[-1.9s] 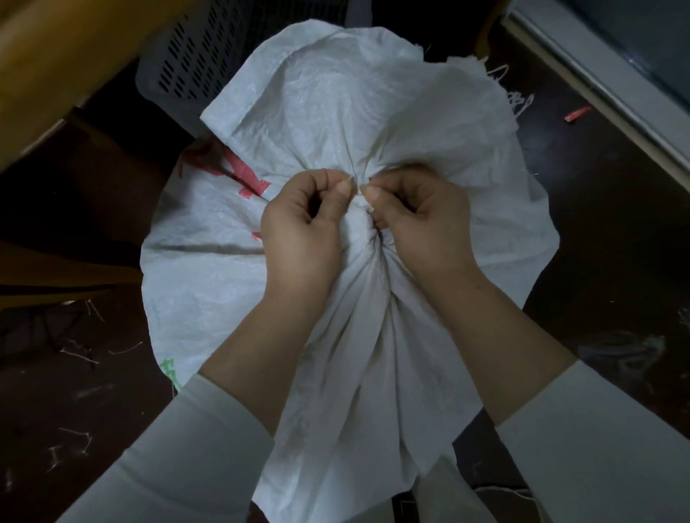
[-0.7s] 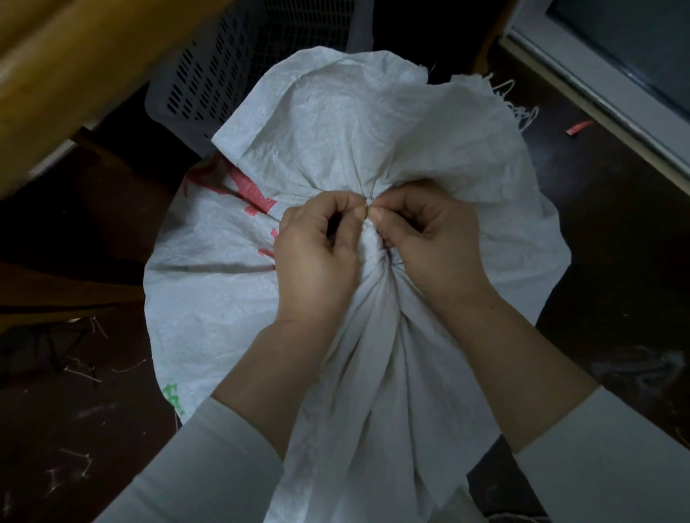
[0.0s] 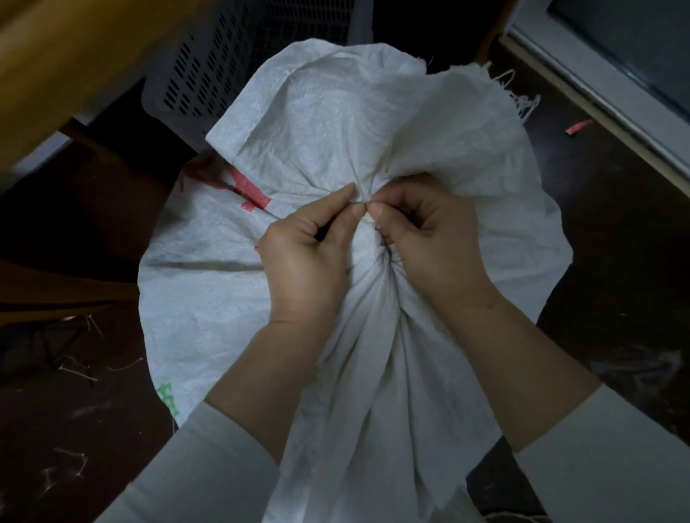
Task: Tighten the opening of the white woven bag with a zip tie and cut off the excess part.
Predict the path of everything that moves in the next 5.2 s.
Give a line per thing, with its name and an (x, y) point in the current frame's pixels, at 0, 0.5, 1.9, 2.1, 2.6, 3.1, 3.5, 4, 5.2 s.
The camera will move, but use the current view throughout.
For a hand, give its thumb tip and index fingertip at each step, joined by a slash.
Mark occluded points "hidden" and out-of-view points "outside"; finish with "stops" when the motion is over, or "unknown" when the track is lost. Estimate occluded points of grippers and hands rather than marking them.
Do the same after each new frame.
white woven bag: (361, 275) (362, 271) (364, 260) (362, 259) (364, 262) (368, 260) (372, 261) (374, 278) (373, 275)
white zip tie: (365, 205) (367, 205) (365, 200) (364, 201) (371, 203) (372, 196) (371, 196) (371, 210) (342, 178)
left hand: (362, 207)/(346, 180) (360, 205)/(353, 184) (361, 202)/(354, 178) (362, 201)/(352, 174) (367, 202)/(362, 172) (370, 202)/(357, 175) (370, 197)/(367, 177) (370, 215)/(374, 211) (334, 187)/(340, 179)
right hand: (373, 205)/(368, 206) (377, 200)/(372, 201) (375, 196)/(372, 199) (377, 200)/(371, 204) (377, 190)/(372, 200) (384, 187)/(378, 194) (387, 187)/(383, 194) (352, 183)/(386, 206) (345, 186)/(358, 207)

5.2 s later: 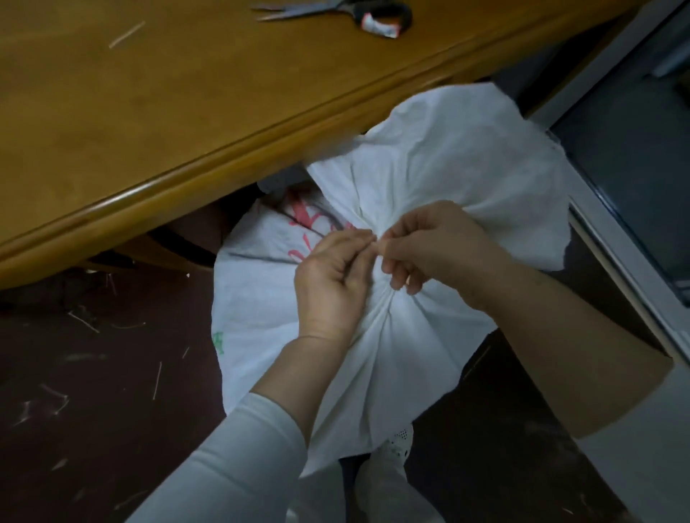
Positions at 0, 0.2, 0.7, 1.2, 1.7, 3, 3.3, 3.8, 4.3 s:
white woven bag: (379, 293) (384, 301) (376, 295) (373, 296) (366, 293) (343, 306) (280, 315) (241, 348) (238, 348)
white zip tie: (376, 243) (385, 256) (379, 259) (377, 261) (370, 254) (344, 244) (229, 229) (173, 281) (169, 290)
left hand: (371, 245)/(373, 240) (384, 258)/(387, 253) (387, 257)/(387, 254) (371, 266)/(373, 254) (378, 261)/(377, 251) (335, 233)/(334, 237) (212, 215)/(211, 223) (152, 276)/(156, 272) (160, 286)/(172, 303)
right hand: (378, 248)/(382, 260) (381, 261)/(392, 276) (390, 264)/(399, 274) (395, 266)/(386, 275) (377, 260)/(372, 266) (344, 299)/(340, 250) (255, 294)/(233, 226) (201, 336)/(184, 290) (158, 319)/(168, 281)

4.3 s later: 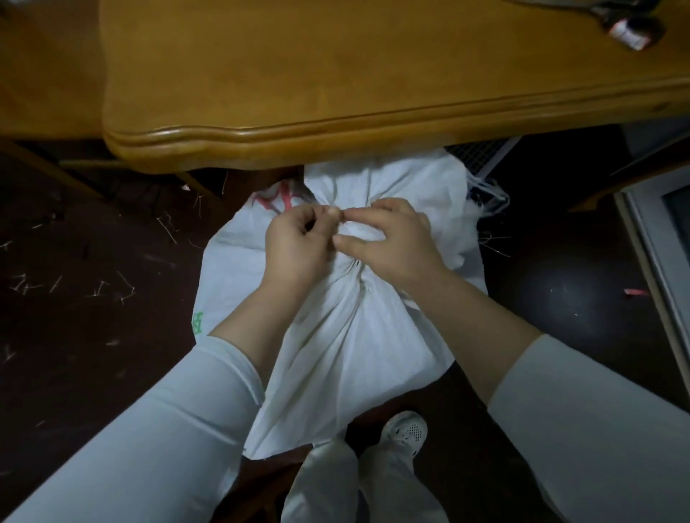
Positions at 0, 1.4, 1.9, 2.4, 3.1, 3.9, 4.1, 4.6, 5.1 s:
white woven bag: (340, 293) (341, 288) (363, 301) (433, 309) (433, 309) (359, 324) (357, 340) (348, 325) (331, 336)
white zip tie: (340, 217) (336, 239) hidden hidden hidden hidden hidden hidden hidden
black-handled scissors: (609, 13) (609, 13) (609, 13) (609, 13) (591, 1) (391, 239) (366, 301) (365, 284) (331, 194)
left hand: (333, 211)/(339, 228) (325, 225)/(335, 235) (363, 203)/(364, 180) (600, 104)/outside (550, 36)/outside (366, 346)/(336, 315) (382, 414)/(321, 310) (306, 342)/(309, 319) (254, 288)/(260, 288)
right hand: (330, 237)/(337, 210) (350, 264)/(349, 228) (433, 236)/(406, 198) (670, 43)/(647, 13) (611, 20)/(623, 12) (392, 274)/(397, 281) (383, 347)/(380, 293) (376, 307)/(392, 275) (350, 240)/(369, 235)

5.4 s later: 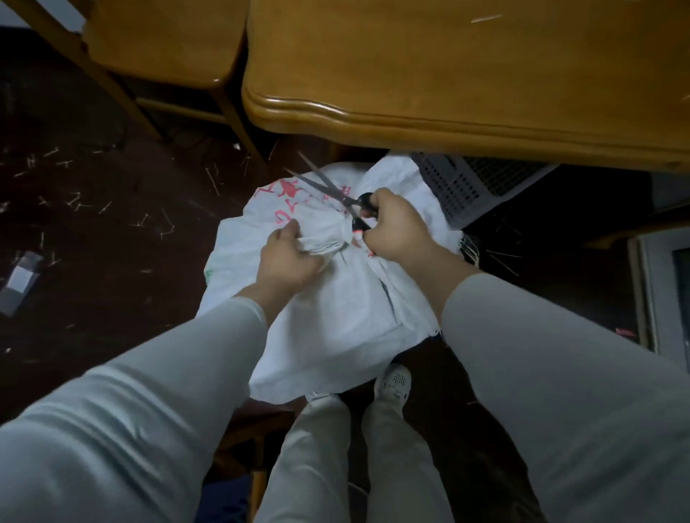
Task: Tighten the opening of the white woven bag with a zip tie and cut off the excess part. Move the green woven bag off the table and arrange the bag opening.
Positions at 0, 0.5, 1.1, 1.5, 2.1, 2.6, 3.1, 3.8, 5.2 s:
white zip tie: hidden hidden (342, 207) (335, 195) (333, 188) (327, 182) hidden hidden hidden
black-handled scissors: (348, 202) (374, 181) (375, 192) (382, 202) (369, 193) (370, 197) (515, 105) (622, 22) hidden
left hand: (322, 254)/(298, 224) (348, 205)/(335, 196) (339, 199)/(339, 208) (331, 187)/(332, 193) (339, 177)/(333, 181) (328, 159)/(326, 164) (377, 70)/(389, 64) (530, 8)/(513, 9) unknown
right hand: (356, 226)/(363, 209) (363, 205)/(376, 195) (363, 217)/(389, 221) (392, 217)/(422, 215) (378, 200)/(402, 192) (387, 202)/(405, 197) (479, 162)/(560, 142) (637, 44)/(625, 48) unknown

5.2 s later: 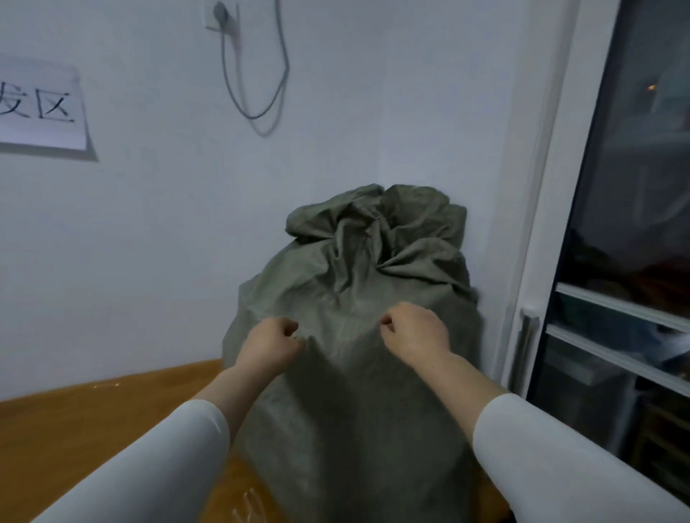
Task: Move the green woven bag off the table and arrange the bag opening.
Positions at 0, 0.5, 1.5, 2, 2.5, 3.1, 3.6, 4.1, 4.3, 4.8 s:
green woven bag: (356, 356) (374, 299) (377, 280) (377, 281) (378, 282) (377, 282) (371, 264) (383, 239) (421, 247) outside
left hand: (303, 333)/(294, 319) (351, 256)/(316, 220) (361, 232)/(321, 220) (355, 226)/(327, 231) (345, 236)/(321, 236) (333, 240)/(317, 241) (324, 207)/(313, 209) (308, 127)/(301, 133) (325, 84)/(314, 93) (501, 142)/(480, 172)
right hand: (385, 319)/(383, 320) (402, 270)/(422, 239) (417, 289)/(431, 286) (414, 283)/(423, 278) (419, 283)/(436, 281) (411, 277)/(435, 286) (423, 247)/(443, 250) (472, 181)/(491, 183) (548, 155)/(569, 155) outside

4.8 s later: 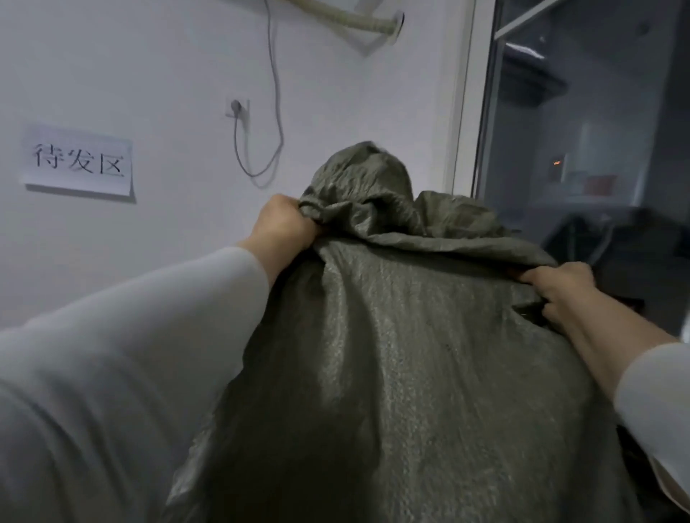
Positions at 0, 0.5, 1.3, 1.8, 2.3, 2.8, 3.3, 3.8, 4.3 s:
green woven bag: (410, 350) (599, 446) outside outside outside outside outside outside outside
left hand: (322, 220)/(312, 230) (402, 154)/(380, 167) outside outside outside outside outside outside outside
right hand: (505, 270)/(529, 274) outside outside outside outside outside outside outside outside

